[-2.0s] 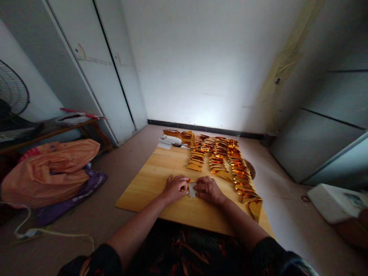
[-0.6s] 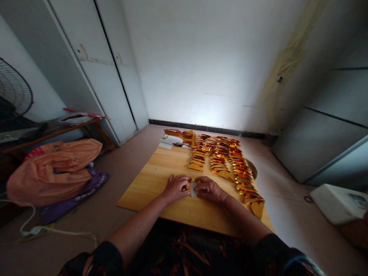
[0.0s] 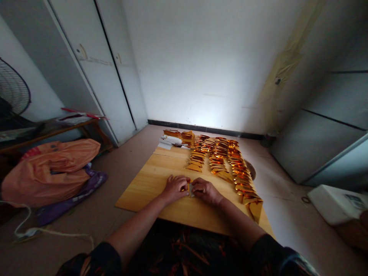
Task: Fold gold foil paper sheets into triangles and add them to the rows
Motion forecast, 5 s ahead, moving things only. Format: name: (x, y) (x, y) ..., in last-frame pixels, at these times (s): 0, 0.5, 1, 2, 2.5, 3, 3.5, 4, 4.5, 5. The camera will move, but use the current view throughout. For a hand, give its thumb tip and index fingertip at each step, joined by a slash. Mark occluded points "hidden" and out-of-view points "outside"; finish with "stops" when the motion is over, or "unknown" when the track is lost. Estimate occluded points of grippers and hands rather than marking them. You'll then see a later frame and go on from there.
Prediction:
right hand: (193, 193)/(191, 195) (193, 195)/(191, 194) (193, 191)/(192, 192) (193, 196)/(191, 198) (193, 192)/(191, 191) (193, 193)/(194, 189) (194, 191)/(195, 188) (200, 184)/(197, 184) (199, 188)/(195, 188) (191, 195)/(191, 197)

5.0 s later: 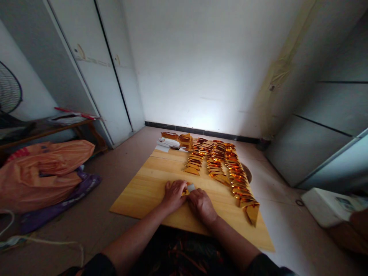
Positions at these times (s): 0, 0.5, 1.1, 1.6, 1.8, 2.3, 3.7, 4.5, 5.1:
gold foil paper sheet: (189, 190) (188, 190) (191, 189) (192, 188) (191, 187) (191, 186) (193, 185) stops
left hand: (187, 194)/(188, 189) (184, 195)/(188, 189) (187, 193)/(189, 188) (187, 191)/(189, 190) (188, 189)/(187, 191) (183, 186)/(187, 184) (187, 182)/(189, 181) stops
right hand: (189, 199)/(189, 201) (188, 198)/(188, 199) (194, 195)/(196, 197) (195, 193)/(195, 194) (195, 192)/(195, 193) (199, 189)/(197, 191) (200, 185)/(200, 187) (199, 187)/(199, 187) (202, 188)/(201, 190)

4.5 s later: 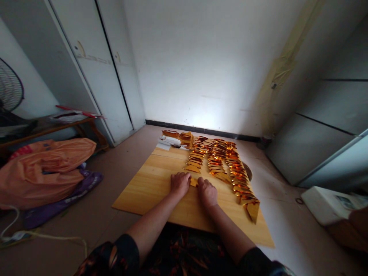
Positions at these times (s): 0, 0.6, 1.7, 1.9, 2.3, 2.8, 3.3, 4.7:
left hand: (189, 179)/(190, 179) (189, 180)/(190, 182) (185, 185)/(188, 184) (185, 185)/(188, 184) (185, 185)/(188, 184) (184, 185)/(188, 183) (183, 186)/(186, 186) (181, 191)/(186, 187)
right hand: (200, 185)/(199, 184) (203, 185)/(202, 188) (191, 183)/(197, 183) (188, 184)/(196, 182) (200, 186)/(198, 184) (201, 180)/(195, 177) (193, 184)/(191, 182) (189, 184)/(191, 181)

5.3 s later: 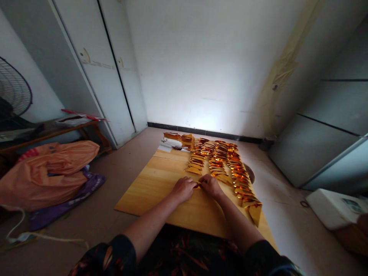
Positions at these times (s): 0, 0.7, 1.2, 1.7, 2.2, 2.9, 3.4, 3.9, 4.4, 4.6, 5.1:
left hand: (192, 187)/(196, 187) (194, 190)/(198, 185) (195, 188)/(198, 185) (194, 185)/(196, 185) (189, 181)/(191, 182) (188, 180)/(192, 181) (190, 182)/(195, 179) (189, 182)/(196, 177) (193, 183)/(193, 171) (195, 182)/(191, 168) (193, 183)/(191, 167)
right hand: (203, 183)/(199, 184) (207, 187)/(204, 191) (203, 187)/(199, 187) (202, 184)/(199, 185) stops

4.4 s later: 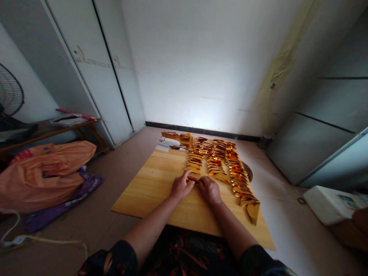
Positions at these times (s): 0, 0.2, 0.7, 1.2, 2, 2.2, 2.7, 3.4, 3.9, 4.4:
gold foil paper sheet: (193, 179) (193, 179) (194, 179) (194, 177) (195, 178) (196, 177) (205, 172) (223, 165) (220, 165) (197, 174)
left hand: (192, 182)/(192, 170) (193, 181)/(190, 167) (192, 182)/(189, 166) (192, 179)/(187, 165) (195, 179)/(190, 164) (195, 179)/(189, 164) (203, 180)/(196, 164) (198, 189)/(198, 173) (204, 179)/(200, 168) (198, 177)/(198, 169)
right hand: (200, 181)/(199, 183) (200, 180)/(199, 182) (201, 179)/(200, 183) (201, 180)/(202, 178) (200, 177)/(200, 178) (199, 178)/(200, 177) (213, 172)/(213, 177) (228, 161)/(228, 166) (222, 160)/(222, 165) (204, 177)/(201, 180)

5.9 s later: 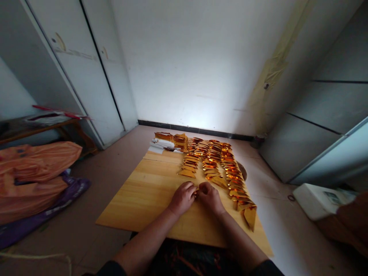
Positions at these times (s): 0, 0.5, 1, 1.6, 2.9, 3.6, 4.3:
left hand: (192, 194)/(199, 190) (192, 194)/(197, 192) (193, 196)/(196, 192) (191, 194)/(195, 190) (187, 186)/(192, 185) (185, 186)/(189, 187) (190, 184)/(194, 183)
right hand: (200, 191)/(199, 189) (202, 192)/(196, 191) (204, 194)/(199, 195) (200, 192)/(197, 193) (194, 191)/(194, 194) stops

